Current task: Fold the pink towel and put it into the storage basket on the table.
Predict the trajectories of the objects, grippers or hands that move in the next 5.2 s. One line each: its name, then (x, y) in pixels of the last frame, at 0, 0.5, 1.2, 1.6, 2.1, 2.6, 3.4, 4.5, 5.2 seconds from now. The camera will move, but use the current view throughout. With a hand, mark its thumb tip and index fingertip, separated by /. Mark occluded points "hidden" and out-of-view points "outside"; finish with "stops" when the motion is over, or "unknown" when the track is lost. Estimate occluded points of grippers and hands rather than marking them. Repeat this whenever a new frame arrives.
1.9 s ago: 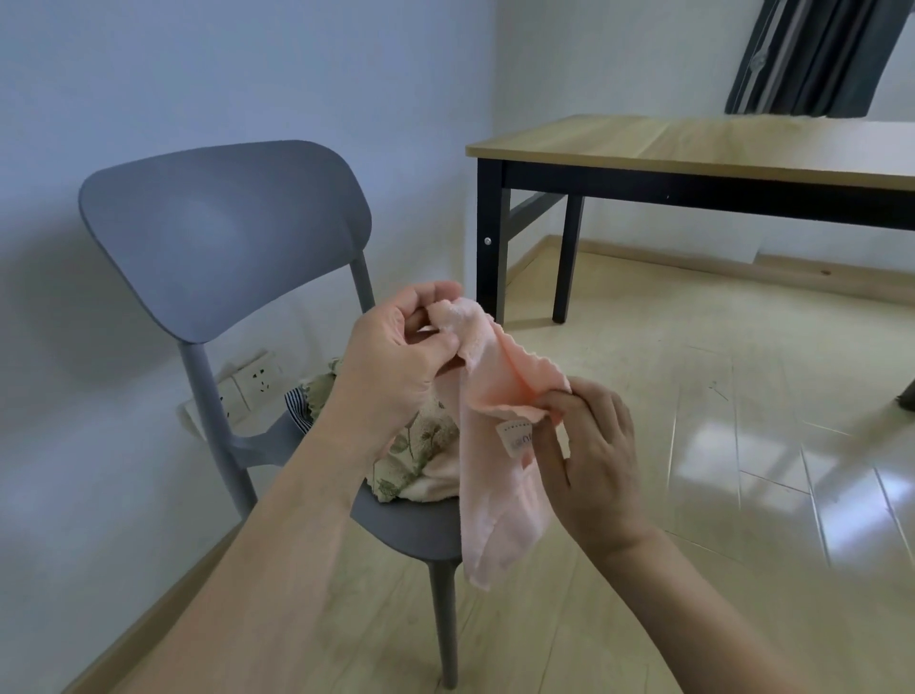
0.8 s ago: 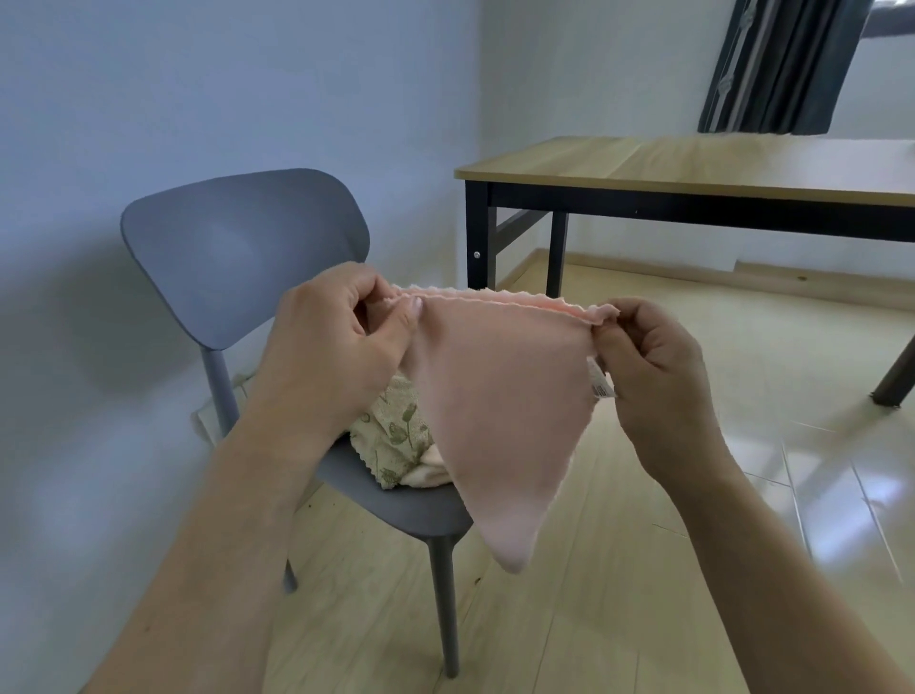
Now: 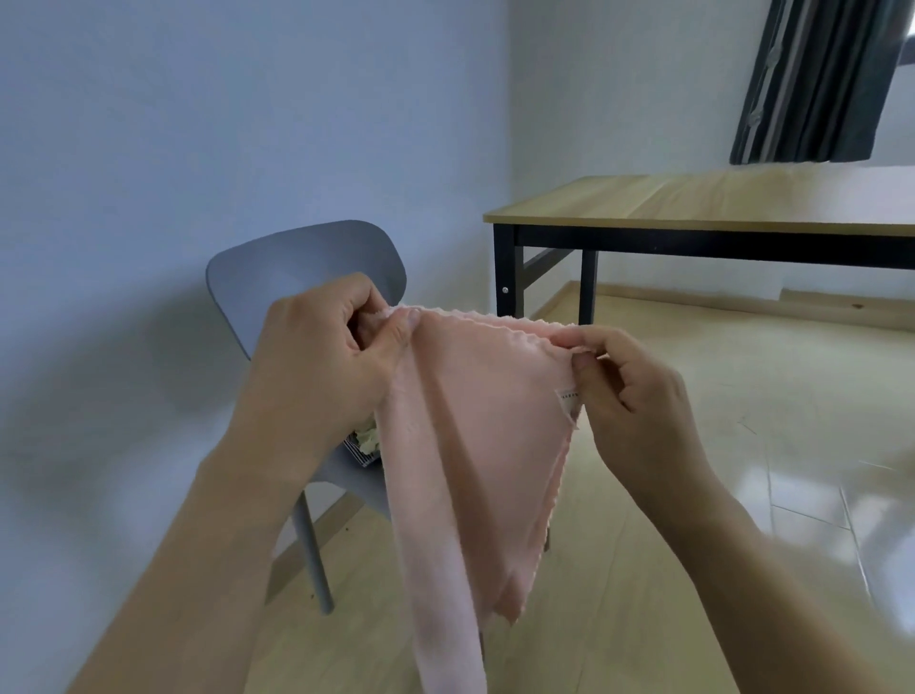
pink towel: (475, 465) (498, 469) (435, 266) (469, 466) (464, 467) (464, 469) (449, 385) (463, 476) (471, 431)
left hand: (412, 305)/(382, 339) (415, 345)/(391, 368) (345, 137)/(350, 147) (432, 448)/(428, 454) (411, 403)/(415, 414) (429, 407)/(428, 403) (412, 331)/(427, 333) (426, 444)/(412, 444) (420, 398)/(424, 405)
right hand: (583, 355)/(550, 342) (596, 365)/(581, 369) (534, 150)/(519, 145) (553, 454)/(548, 463) (521, 405)/(510, 408) (498, 395)/(485, 388) (478, 369)/(487, 364) (496, 459)/(503, 442) (514, 391)/(512, 405)

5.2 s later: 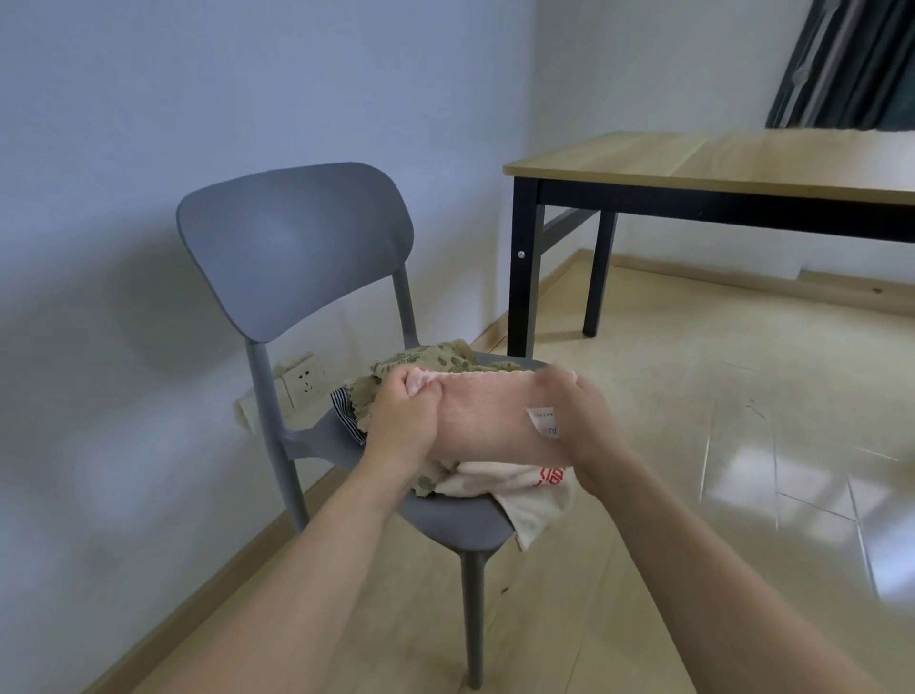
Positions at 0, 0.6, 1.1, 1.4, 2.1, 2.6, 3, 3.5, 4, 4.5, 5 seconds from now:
pink towel: (489, 418) (537, 305) outside outside outside outside outside outside outside outside outside
left hand: (431, 378)/(435, 385) (481, 267)/(477, 283) outside outside outside outside outside outside outside outside outside
right hand: (541, 375)/(537, 391) (579, 271)/(582, 295) outside outside outside outside outside outside outside outside outside

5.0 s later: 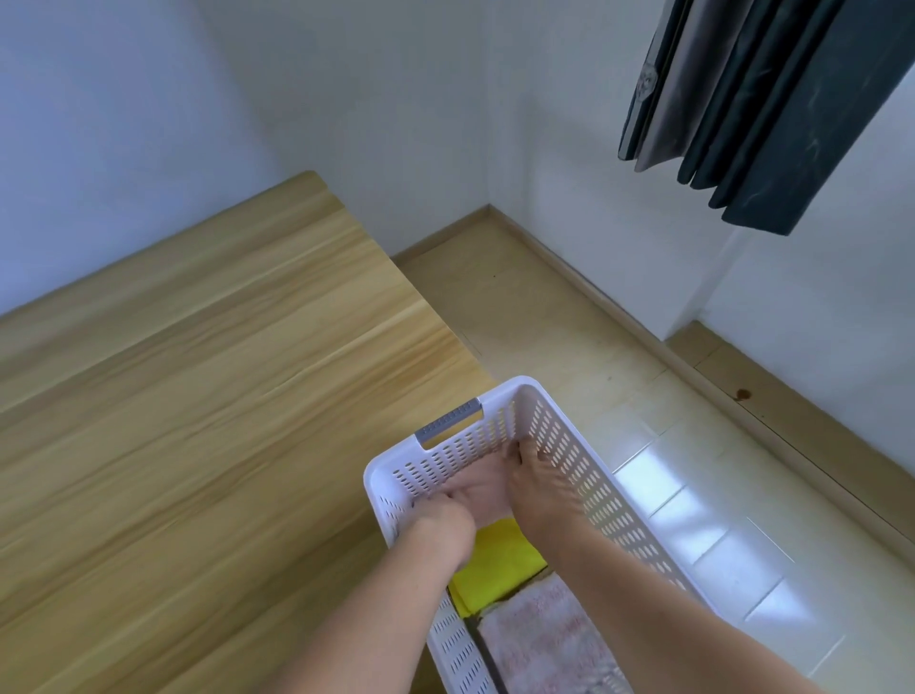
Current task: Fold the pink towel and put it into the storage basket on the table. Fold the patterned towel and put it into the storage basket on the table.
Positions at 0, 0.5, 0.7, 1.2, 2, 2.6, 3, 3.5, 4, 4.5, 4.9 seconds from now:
pink towel: (479, 486) (480, 488) (490, 488) (441, 563) (441, 563) hidden hidden hidden hidden hidden hidden
left hand: (436, 545)/(445, 484) (439, 521)/(441, 492) (445, 524)/(448, 501) (233, 561)/(247, 520) outside outside outside outside outside outside outside
right hand: (514, 470)/(511, 454) (527, 475)/(512, 432) (539, 466)/(531, 444) (399, 533)/(400, 480) outside outside outside outside outside outside outside

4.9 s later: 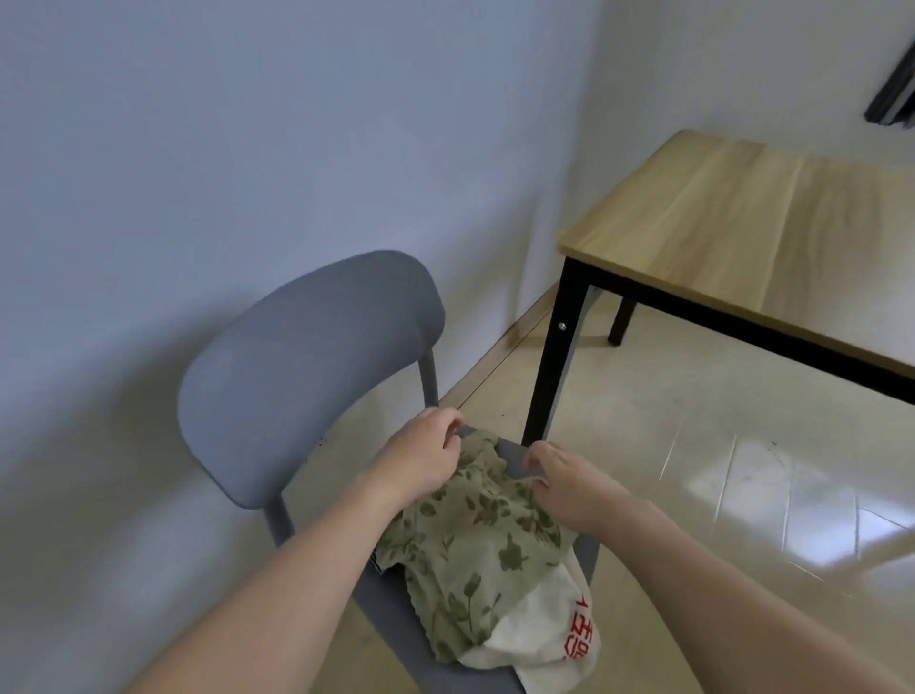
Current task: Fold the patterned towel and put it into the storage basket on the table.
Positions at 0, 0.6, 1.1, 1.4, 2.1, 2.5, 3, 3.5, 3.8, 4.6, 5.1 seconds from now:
green leaf-patterned towel: (472, 544) (462, 529) (456, 526) (489, 606) outside outside outside outside outside outside outside
left hand: (461, 432)/(468, 416) (498, 629)/(496, 593) (466, 573)/(472, 570) (453, 568)/(483, 579) outside outside outside outside outside outside outside
right hand: (529, 476)/(520, 465) (548, 593)/(536, 571) (548, 547)/(541, 544) (612, 575)/(580, 590) outside outside outside outside outside outside outside

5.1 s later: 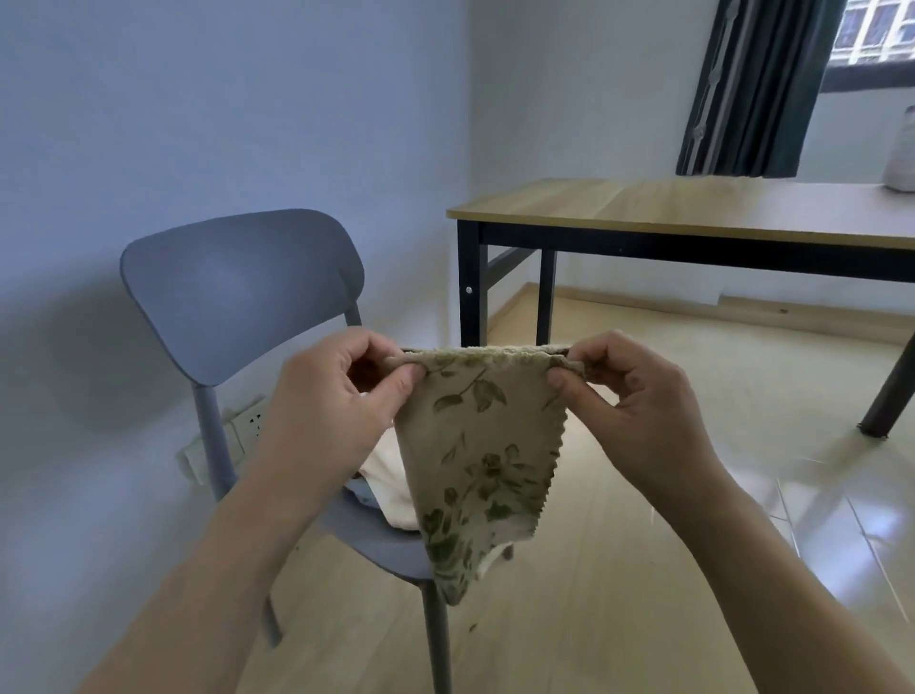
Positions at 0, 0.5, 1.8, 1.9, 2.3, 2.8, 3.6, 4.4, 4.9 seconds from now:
green leaf-patterned towel: (478, 458) (411, 388) (427, 507) (429, 508) (439, 529) (418, 542) (419, 530) (458, 478) (510, 370)
left hand: (417, 367)/(410, 372) (361, 229)/(365, 235) (369, 455)/(377, 456) (376, 462)/(385, 454) (388, 502)/(397, 489) (358, 585)/(361, 571) (380, 494)/(373, 507) (405, 454)/(414, 438) (473, 325)/(475, 350)
right hand: (550, 377)/(560, 380) (479, 258)/(478, 216) (451, 445)/(452, 448) (454, 452)/(444, 444) (463, 465)/(454, 468) (474, 578)/(473, 570) (457, 512)/(465, 526) (508, 457)/(494, 464) (556, 331)/(545, 363)

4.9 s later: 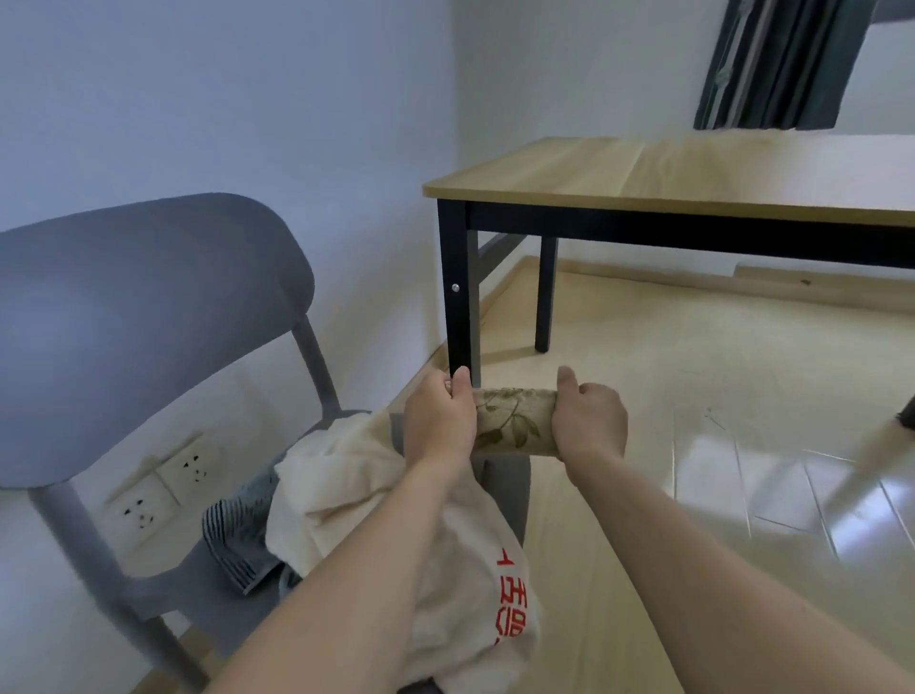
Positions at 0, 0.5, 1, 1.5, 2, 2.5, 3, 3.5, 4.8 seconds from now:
green leaf-patterned towel: (512, 422) outside outside hidden outside outside outside outside outside
left hand: (459, 360)/(462, 397) outside/(580, 16) outside outside outside outside outside outside outside
right hand: (574, 363)/(561, 410) (724, 41)/(722, 82) outside outside outside outside outside outside outside

